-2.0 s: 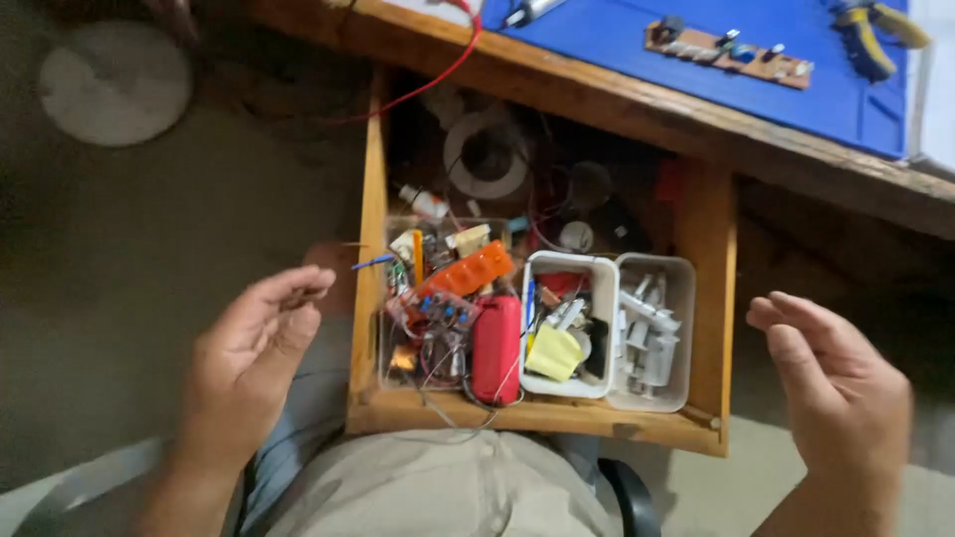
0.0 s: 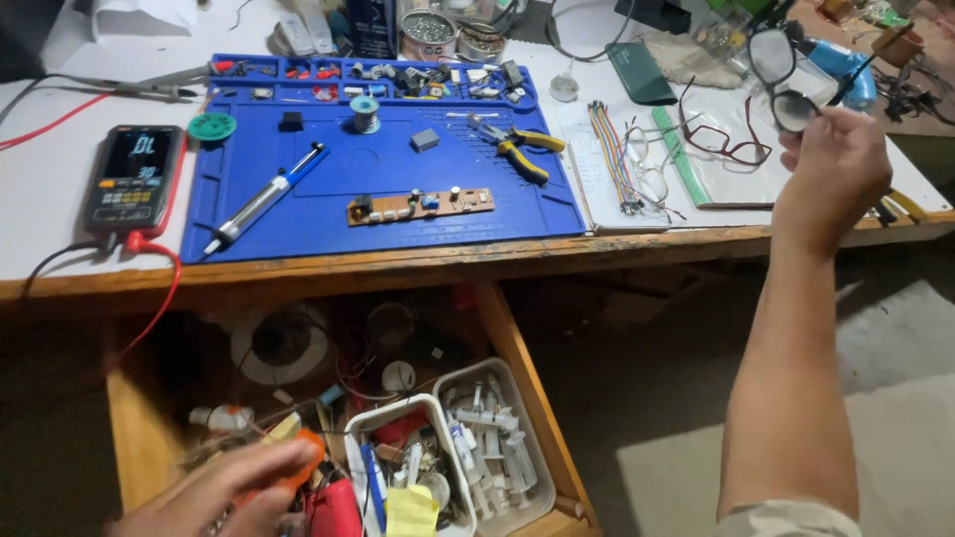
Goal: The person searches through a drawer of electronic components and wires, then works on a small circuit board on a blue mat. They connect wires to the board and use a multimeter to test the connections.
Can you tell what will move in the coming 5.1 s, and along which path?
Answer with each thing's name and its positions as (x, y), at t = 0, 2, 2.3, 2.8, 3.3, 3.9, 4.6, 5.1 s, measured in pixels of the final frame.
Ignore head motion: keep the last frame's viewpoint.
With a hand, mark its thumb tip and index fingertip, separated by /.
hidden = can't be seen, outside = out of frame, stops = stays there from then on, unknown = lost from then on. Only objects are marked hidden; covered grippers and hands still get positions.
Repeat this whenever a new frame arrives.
dark plastic case: hidden hidden hidden hidden hidden (456, 290) (460, 300) (412, 361)
left hand: (282, 482)/(308, 441) outside (275, 410)/(283, 382) (362, 308)/(339, 284) (296, 305)/(269, 285) (420, 277)/(417, 262) (442, 290)/(421, 280) (368, 392)/(369, 344)
right hand: (821, 120)/(821, 112) (546, 487)/(528, 428) (422, 419)/(418, 389) (451, 398)/(445, 382) (453, 398)/(450, 379) (484, 380)/(475, 369) (492, 376)/(489, 358) (442, 406)/(468, 353)

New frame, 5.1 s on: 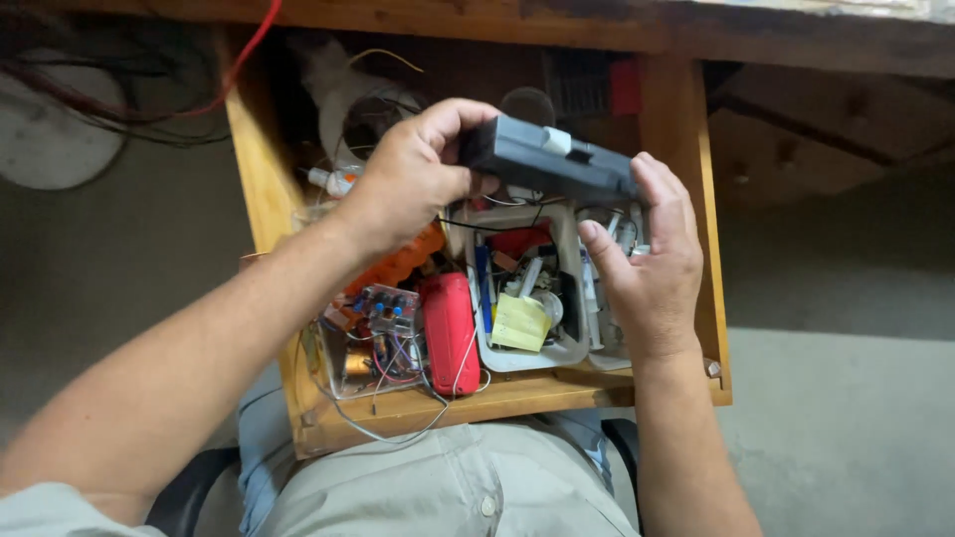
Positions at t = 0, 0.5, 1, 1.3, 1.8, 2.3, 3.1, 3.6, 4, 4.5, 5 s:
dark plastic case: (555, 160) (636, 151) (611, 87) stops
white tape roll: (369, 122) (369, 122) (369, 122) (369, 122) (369, 122) (369, 122) (369, 122) (322, 117) (406, 134) (444, 132) (444, 132)
small blue spool: (453, 185) (453, 185) (453, 185) (453, 185) (453, 185) (449, 174) (522, 145) hidden hidden hidden hidden
red wire bundle: (460, 149) (460, 149) (460, 149) (451, 128) (522, 82) stops
crumpled white tissue: (325, 72) (325, 72) (325, 72) (325, 72) (325, 72) (325, 72) (325, 72) (325, 72) (325, 72) (325, 72) (413, 56)
left hand: (494, 188)/(506, 127) (435, 194)/(451, 179) (295, 291)/(302, 269) (307, 278)/(314, 266) (305, 280)/(316, 268) (312, 274)/(322, 267) (311, 274)/(324, 267) (291, 269)/(305, 260) (298, 273)/(301, 263) stops
right hand: (585, 222)/(637, 162) (654, 178)/(645, 160) (590, 122)/(604, 95) (457, 148)/(488, 127) (590, 105)/(562, 78) (450, 196)/(438, 159) (518, 155)/(505, 129) (408, 156)/(400, 121) (443, 152)/(478, 147) (425, 100)/(454, 88) (430, 60)/(427, 49)

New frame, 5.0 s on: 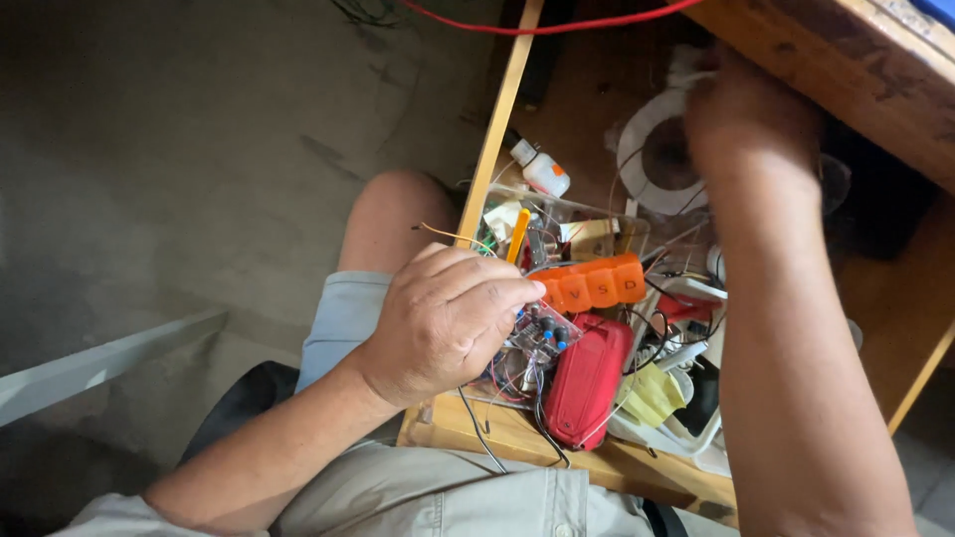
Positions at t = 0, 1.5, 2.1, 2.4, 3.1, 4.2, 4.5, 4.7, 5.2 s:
gray and yellow flat case: hidden (601, 158) (595, 81) (591, 85) (584, 94) stops
crumpled white tissue: (686, 67) (647, 88) (642, 166) stops
small circuit board with blue knobs: (543, 331) (543, 331) (543, 331) (543, 331) (543, 331) (543, 331) (543, 331) (568, 313) (586, 328)
thin dark jumper wires: hidden hidden hidden (789, 274) (774, 372) outside outside outside outside
left hand: (514, 294)/(537, 289) (589, 208)/(549, 120) (568, 176)/(577, 82) (586, 113)/(581, 96) (719, 406)/(712, 416) (440, 311)/(424, 301) (490, 280)/(464, 304) (615, 204)/(586, 210) (575, 183)/(610, 163)
right hand: (712, 87)/(704, 66) (655, 144)/(634, 136) (668, 135)/(673, 113) (829, 275)/(819, 263) (806, 351)/(804, 334) outside outside/(834, 531) outside/(821, 515) (852, 535)/(829, 518)

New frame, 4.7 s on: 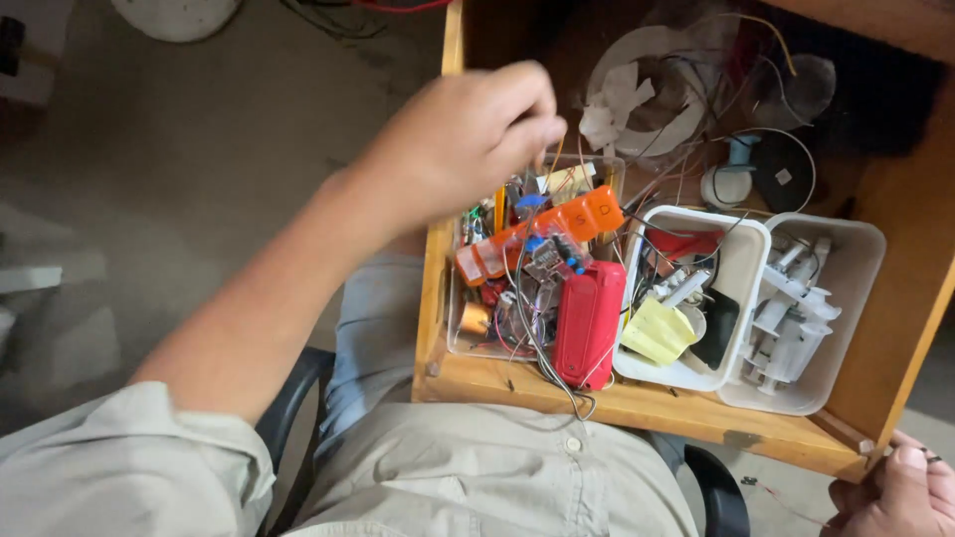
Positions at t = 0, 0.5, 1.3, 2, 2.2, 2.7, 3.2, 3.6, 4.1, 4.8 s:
orange pill organizer: (540, 234) (540, 234) (575, 213) (584, 235) stops
small circuit board with blue knobs: (554, 254) (556, 254) (584, 135) (540, 104) stops
thin dark jumper wires: (922, 456) (921, 454) (903, 442) (905, 435) (926, 453) (698, 315) (642, 342) (611, 354) (606, 364) (704, 312)
left hand: (555, 128)/(531, 140) (519, 118)/(547, 92) (577, 147)/(569, 128) (668, 114)/(664, 123) (666, 98)/(663, 107) (644, 309)/(649, 290) (650, 373)/(628, 355) (657, 264)/(652, 273) (653, 224)/(650, 248) (673, 326)/(678, 317)
right hand: (905, 450)/(864, 430) (907, 449)/(882, 437) (893, 437)/(869, 432) (898, 436)/(870, 427) (917, 448)/(896, 434) (728, 320)/(678, 311) (648, 326)/(619, 330) (603, 361)/(596, 387) (596, 372)/(588, 403) (744, 307)/(721, 299)

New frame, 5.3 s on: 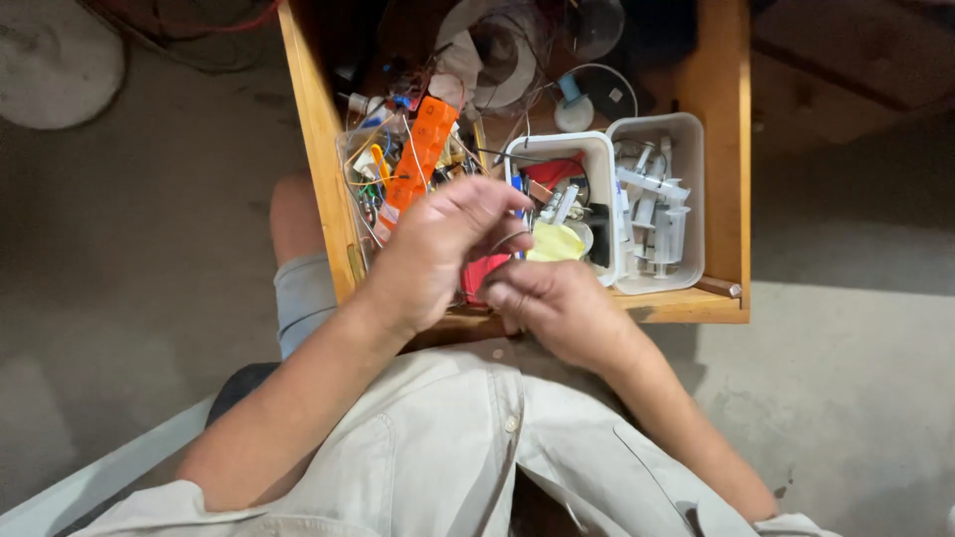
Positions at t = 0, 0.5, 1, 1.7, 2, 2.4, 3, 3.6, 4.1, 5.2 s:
thin dark jumper wires: (500, 268) (547, 255) (701, 199) (589, 188) (602, 222) (545, 299) (549, 318) (559, 325) (624, 238) (743, 221)
left hand: (500, 189)/(525, 196) (459, 172)/(470, 149) (505, 111)/(487, 138) (536, 311)/(507, 321) (530, 223)/(542, 221) (532, 192)/(545, 184) (530, 205)/(537, 201) (521, 196)/(532, 190) (532, 254)/(551, 242) (557, 69)/(555, 80)
right hand: (491, 290)/(496, 311) (556, 258)/(541, 265) (706, 190)/(680, 190) (592, 190)/(567, 191) (605, 229)/(581, 231) (540, 304)/(527, 317) (555, 317)/(542, 325) (579, 332)/(565, 309) (634, 249)/(611, 245) (733, 210)/(703, 210)

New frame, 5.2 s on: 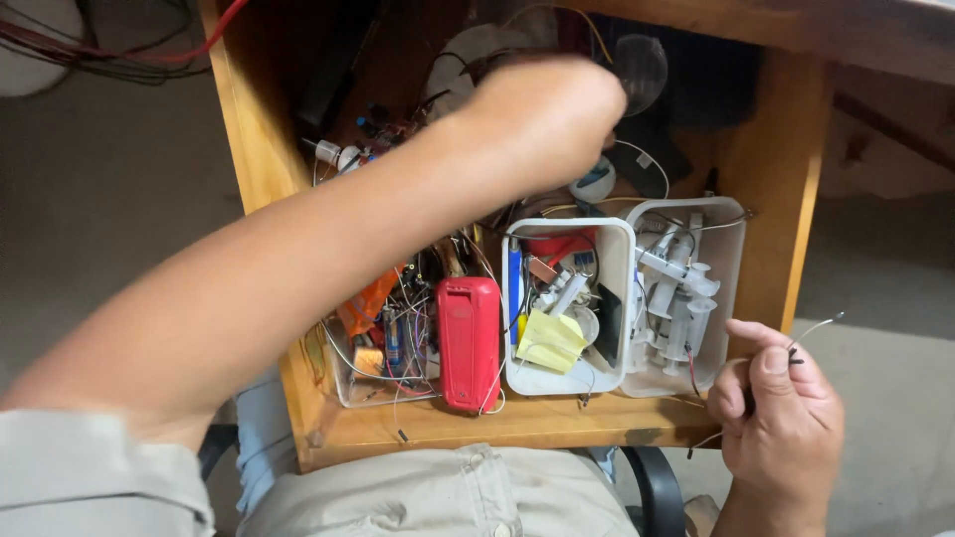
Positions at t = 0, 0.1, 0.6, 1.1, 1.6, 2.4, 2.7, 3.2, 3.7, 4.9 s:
thin dark jumper wires: (785, 358) (782, 355) (761, 348) (670, 330) (784, 370) (763, 366) (754, 363) stops
white jumper wire: (645, 154) (643, 157) (593, 45) (599, 119) (585, 79) (579, 101) (579, 101) (579, 101) (579, 101) hidden
left hand: (578, 138)/(574, 150) (579, 143)/(587, 139) (575, 114)/(570, 129) (575, 202)/(575, 210) (510, 93)/(469, 68) (452, 256)/(462, 271) (539, 218)/(544, 229) (543, 168)/(543, 166) (566, 184)/(553, 179) (535, 172)/(539, 158)
right hand: (776, 346)/(736, 327) (770, 343)/(732, 327) (746, 341)/(704, 325) (656, 329)/(614, 304) (766, 358)/(733, 342) (746, 356)/(719, 342) (736, 353)/(708, 338) (732, 357)/(699, 342) (729, 358)/(698, 340) (728, 350)/(687, 327)

